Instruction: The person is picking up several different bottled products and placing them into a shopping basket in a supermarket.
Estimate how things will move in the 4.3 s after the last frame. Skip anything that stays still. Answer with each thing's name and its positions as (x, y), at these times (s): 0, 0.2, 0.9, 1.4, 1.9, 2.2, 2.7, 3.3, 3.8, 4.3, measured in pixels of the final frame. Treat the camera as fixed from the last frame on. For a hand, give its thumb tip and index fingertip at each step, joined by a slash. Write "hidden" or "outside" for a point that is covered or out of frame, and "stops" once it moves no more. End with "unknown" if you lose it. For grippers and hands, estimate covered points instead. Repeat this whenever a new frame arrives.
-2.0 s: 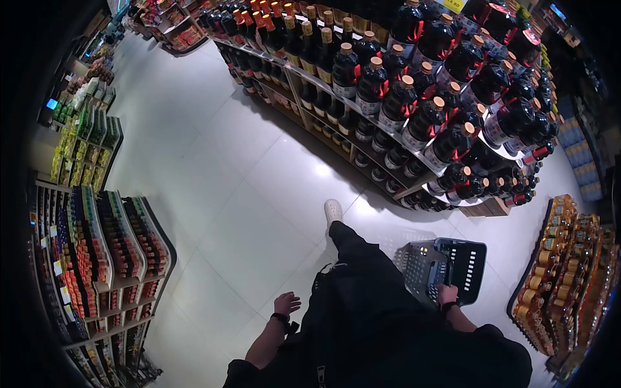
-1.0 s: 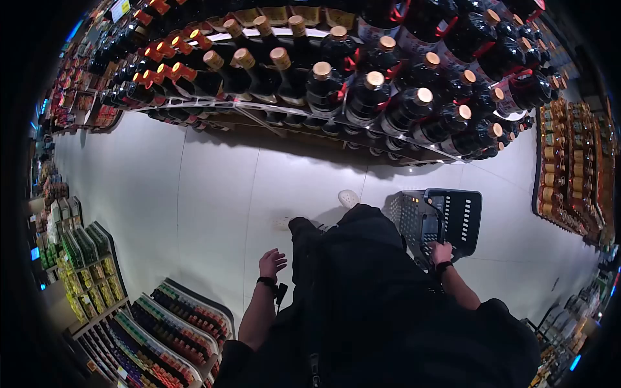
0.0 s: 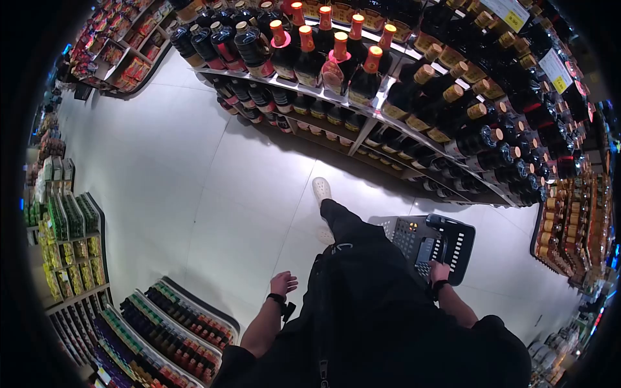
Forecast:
dark plastic wheeled shopping basket: (429, 246) (419, 232) (383, 176) (307, 156) (259, 140) (260, 130) (281, 120) (247, 116) (179, 81) (179, 81)
left hand: (287, 271)/(290, 268) (274, 251)/(276, 249) (224, 160)/(227, 161) (182, 157)/(186, 159) (170, 152)/(174, 152) (172, 145)/(176, 146) (183, 104)/(186, 106) (180, 113)/(184, 114) (177, 125)/(181, 126) (193, 91)/(198, 90)
right hand: (432, 258)/(432, 263) (421, 247)/(422, 251) (377, 197)/(376, 201) (313, 175)/(311, 180) (272, 158)/(272, 162) (262, 151)/(265, 154) (263, 143)/(264, 147) (257, 134)/(267, 137) (246, 60)/(254, 56) (227, 13)/(242, 10)

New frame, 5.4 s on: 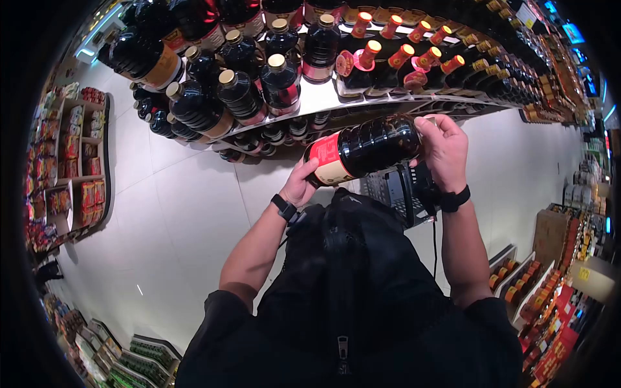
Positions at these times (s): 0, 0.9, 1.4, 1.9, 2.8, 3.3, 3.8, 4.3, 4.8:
dark plastic wheeled shopping basket: (396, 189) (396, 189) (396, 189) (396, 189) (396, 189) (396, 189) (396, 189) (447, 158) (427, 165)
large soy sauce bottle with red and cream label: (364, 150) (351, 166) (348, 169) (351, 176) (384, 163) (415, 181) (457, 183) (425, 168) (407, 170)
left hand: (314, 153)/(327, 138) (294, 152)/(332, 172) (289, 157)/(328, 180) (299, 162)/(333, 186) (379, 134)/(394, 161) (439, 157)/(428, 148) (439, 174)/(435, 171) (444, 170)/(440, 174) (444, 166)/(442, 169)
right hand: (420, 117)/(420, 120) (408, 127)/(406, 145) (401, 131)/(404, 151) (407, 145)/(407, 162) (468, 139)/(460, 154) (493, 171)/(487, 183) (492, 179)/(492, 187) (446, 159)/(448, 164) (424, 160)/(425, 165)

